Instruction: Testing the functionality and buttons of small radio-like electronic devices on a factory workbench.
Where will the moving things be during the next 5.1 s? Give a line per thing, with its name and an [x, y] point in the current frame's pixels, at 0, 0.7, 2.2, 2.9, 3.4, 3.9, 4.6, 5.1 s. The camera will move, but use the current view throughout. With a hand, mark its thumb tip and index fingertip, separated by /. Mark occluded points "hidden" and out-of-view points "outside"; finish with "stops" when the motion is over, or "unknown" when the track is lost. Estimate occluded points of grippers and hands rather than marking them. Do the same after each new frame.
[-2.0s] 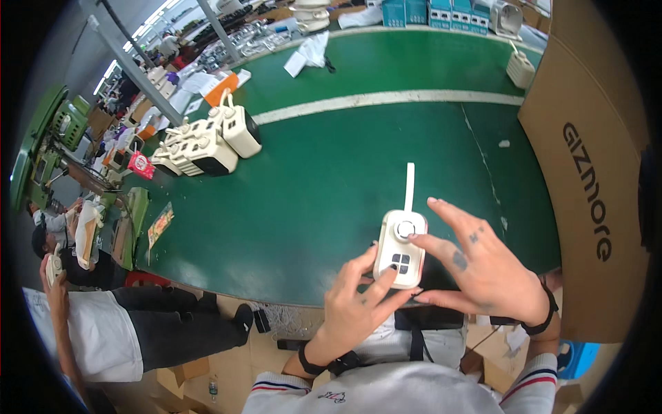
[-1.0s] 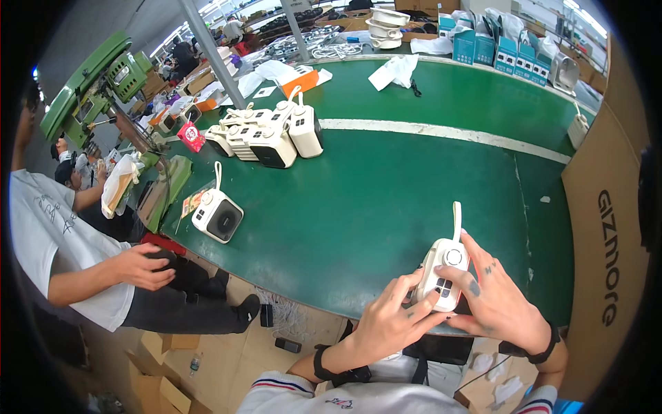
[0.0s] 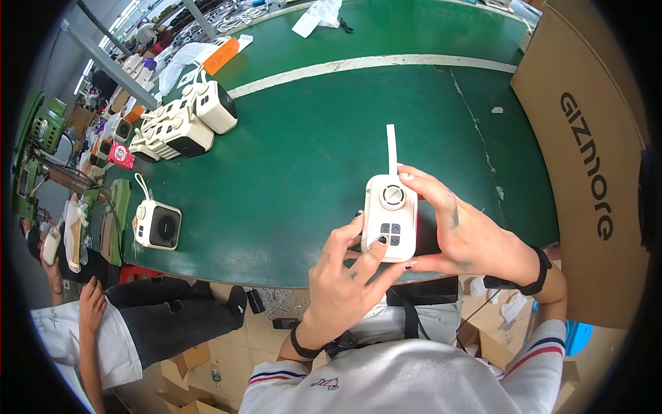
cream portable speaker with strap: [390, 217] [392, 216] [370, 228] [371, 228] [375, 149] [439, 38] [405, 30] [405, 30]
cream portable speaker with strap: [157, 225] [157, 225] [157, 225] [157, 225] [157, 225] [164, 223] [301, 200] [363, 206]
left hand: [399, 264]/[384, 239] [401, 265]/[390, 237] [407, 261]/[388, 238] [412, 261]/[391, 241] [254, 245]/[213, 227] [171, 234]/[148, 225] [324, 235]/[277, 218] [381, 242]/[367, 221]
right hand: [408, 263]/[412, 181] [408, 263]/[412, 177] [411, 265]/[410, 179] [418, 261]/[389, 203] [413, 170]/[392, 114] [431, 39]/[438, 15] [430, 178]/[417, 113] [419, 253]/[407, 206]

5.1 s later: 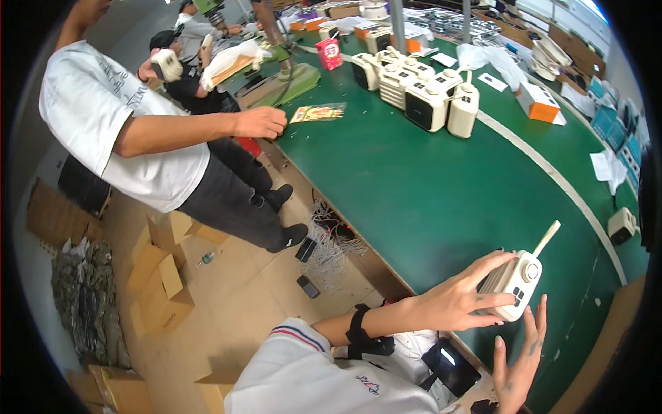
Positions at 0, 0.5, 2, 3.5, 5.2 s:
cream portable speaker with strap: [511, 285] [514, 284] [518, 297] [511, 297] [505, 307]
black smartphone: [451, 366] [451, 366] [451, 366] [451, 366] [445, 396]
left hand: [498, 317]/[514, 298] [498, 318]/[511, 303] [503, 324]/[519, 310] [485, 331]/[502, 314] [480, 289]/[494, 259]
right hand: [505, 345]/[533, 310] [502, 325]/[531, 295] [497, 322]/[535, 288] [483, 340]/[508, 308] [442, 398]/[447, 386]

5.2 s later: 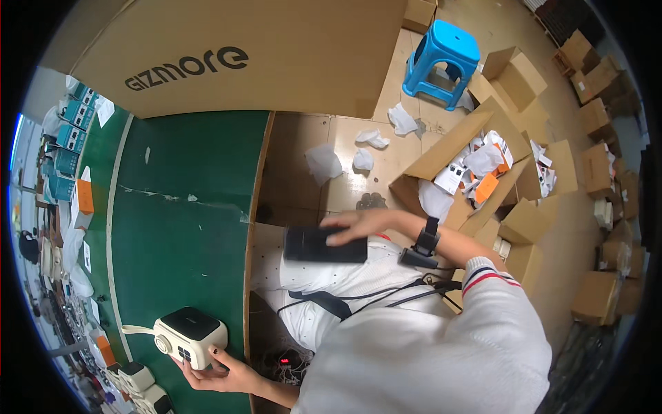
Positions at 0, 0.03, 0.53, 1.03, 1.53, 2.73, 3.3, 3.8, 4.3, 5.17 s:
black smartphone: [325, 245] [329, 233] [394, 212] [371, 220] [362, 223] [313, 185] [315, 194] [325, 205] [324, 204] [302, 215]
left hand: [204, 348]/[178, 359] [204, 348]/[178, 360] [198, 348]/[171, 369] [230, 359]/[191, 369] [220, 377]/[192, 369] [237, 354]/[207, 346] [242, 360]/[209, 349] [241, 378]/[223, 378] [237, 388]/[218, 385] [230, 377]/[208, 373]
right hand: [329, 244]/[321, 236] [336, 229]/[331, 221] [391, 217]/[397, 211] [374, 224]/[378, 220] [369, 225]/[367, 220] [315, 181]/[318, 180] [315, 188]/[319, 189] [328, 203]/[333, 208] [328, 198]/[333, 201] [323, 204]/[321, 205]

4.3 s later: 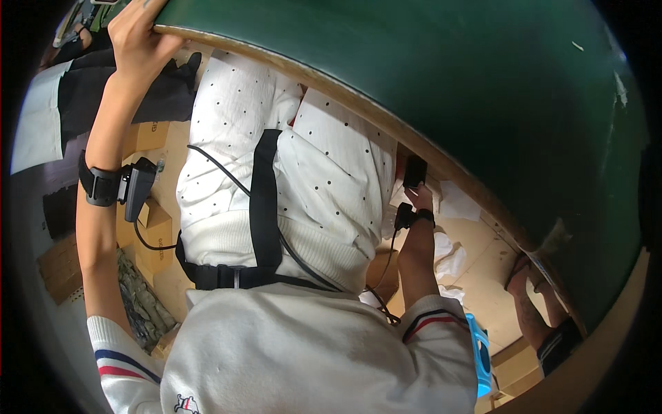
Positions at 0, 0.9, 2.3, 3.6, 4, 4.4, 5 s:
black smartphone: [415, 172] [416, 145] hidden hidden hidden hidden hidden
left hand: [159, 17]/outside [174, 7]/outside [219, 21]/outside [227, 27]/outside [214, 61]/outside unknown
right hand: [419, 180]/[413, 182] [417, 177]/[417, 172] [494, 188]/[494, 179] [387, 289]/[388, 264] unknown

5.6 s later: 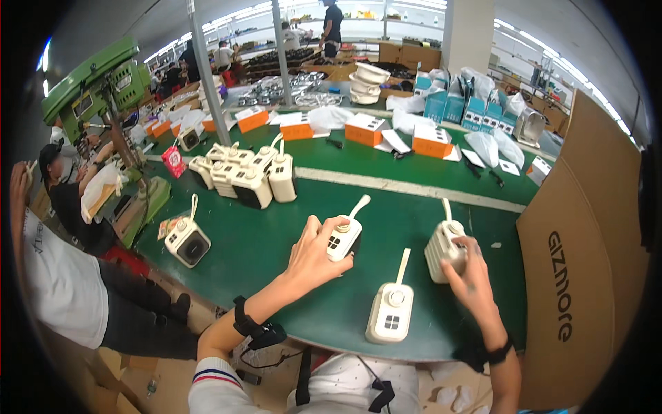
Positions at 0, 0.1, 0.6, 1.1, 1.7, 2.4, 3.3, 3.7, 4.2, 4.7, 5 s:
cream portable speaker with strap: [391, 313] [391, 313] [391, 313] [391, 313] [401, 304] stops
cream portable speaker with strap: [342, 239] [340, 257] [363, 293] stops
cream portable speaker with strap: [447, 252] [447, 281] [417, 310] [427, 303] [434, 297] stops
cream portable speaker with strap: [187, 242] [187, 242] [187, 242] [244, 261] [328, 288] stops
left hand: [348, 257]/[345, 222] [351, 277]/[345, 240] [269, 277]/[249, 247] [256, 275]/[234, 246] [358, 325]/[334, 276] [338, 341]/[330, 306] [353, 344]/[354, 316] [345, 341]/[353, 314] [327, 341]/[352, 315] [323, 340]/[352, 313] [322, 340]/[347, 313]
right hand: [446, 262]/[456, 240] [447, 297]/[460, 275] [407, 345]/[427, 313] [396, 340]/[419, 310] [390, 339]/[415, 309] [409, 348]/[419, 325] [387, 358]/[401, 330] [387, 354]/[400, 328] [388, 356]/[398, 329] [386, 356]/[396, 329] [391, 353]/[398, 325]

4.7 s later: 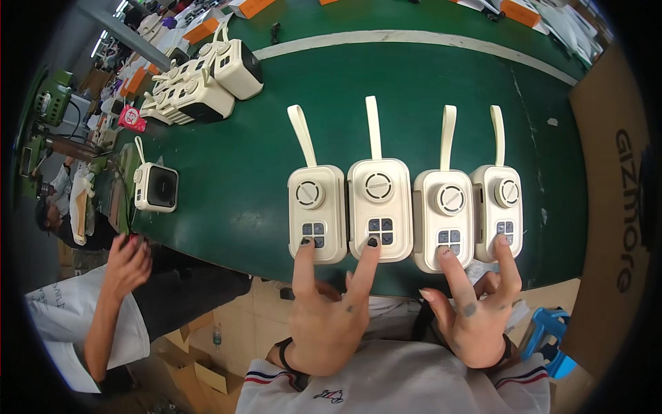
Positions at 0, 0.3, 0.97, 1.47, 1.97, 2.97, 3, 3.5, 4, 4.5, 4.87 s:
left hand: [338, 285]/[368, 247] [335, 286]/[362, 247] [332, 287]/[362, 249] [334, 287]/[366, 251] [330, 286]/[363, 249] [332, 287]/[341, 232] [337, 288]/[353, 234] [354, 280]/[383, 235] [342, 288]/[381, 248] [322, 290]/[348, 257] [322, 288]/[345, 260]
right hand: [427, 291]/[438, 261] [433, 287]/[441, 257] [435, 288]/[442, 259] [438, 287]/[443, 260] [440, 285]/[442, 260] [429, 287]/[466, 239] [434, 289]/[471, 239] [468, 274]/[506, 228] [500, 274]/[513, 244] [463, 291]/[474, 255] [447, 294]/[465, 255]

